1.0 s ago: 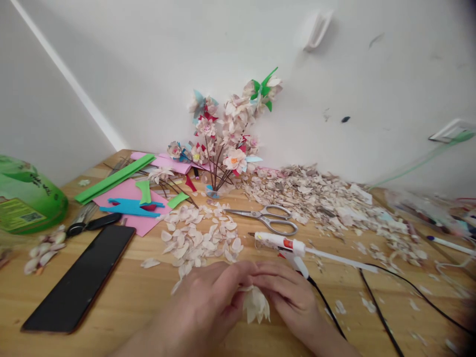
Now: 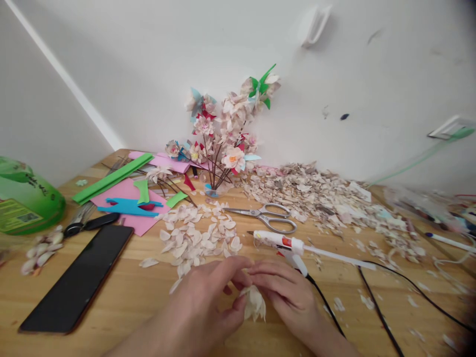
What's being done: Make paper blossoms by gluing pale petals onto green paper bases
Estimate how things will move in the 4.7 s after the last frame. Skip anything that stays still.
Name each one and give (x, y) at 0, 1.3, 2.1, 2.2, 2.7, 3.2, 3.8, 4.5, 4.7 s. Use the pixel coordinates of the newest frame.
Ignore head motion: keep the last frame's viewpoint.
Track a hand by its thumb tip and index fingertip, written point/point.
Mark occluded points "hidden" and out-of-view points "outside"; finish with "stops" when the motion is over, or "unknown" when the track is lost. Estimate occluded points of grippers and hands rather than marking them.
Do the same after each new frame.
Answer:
pale paper blossom with green base: (254, 302) (252, 268) (256, 260) (257, 260) (257, 260) (259, 259) (223, 289) (227, 295) (227, 295)
left hand: (238, 296)/(256, 267) (233, 254)/(236, 238) (223, 292)/(236, 237) (223, 290)/(232, 236) (224, 300)/(235, 238) (215, 246)/(211, 225) (209, 223)/(194, 222) (242, 254)/(248, 250) (251, 269)/(254, 254)
right hand: (264, 279)/(247, 282) (250, 275)/(250, 272) (254, 271)/(250, 270) (253, 271)/(250, 270) (256, 266)/(254, 267) (257, 267)/(257, 264) (236, 305)/(229, 287) (258, 270)/(267, 262) (260, 271)/(271, 262)

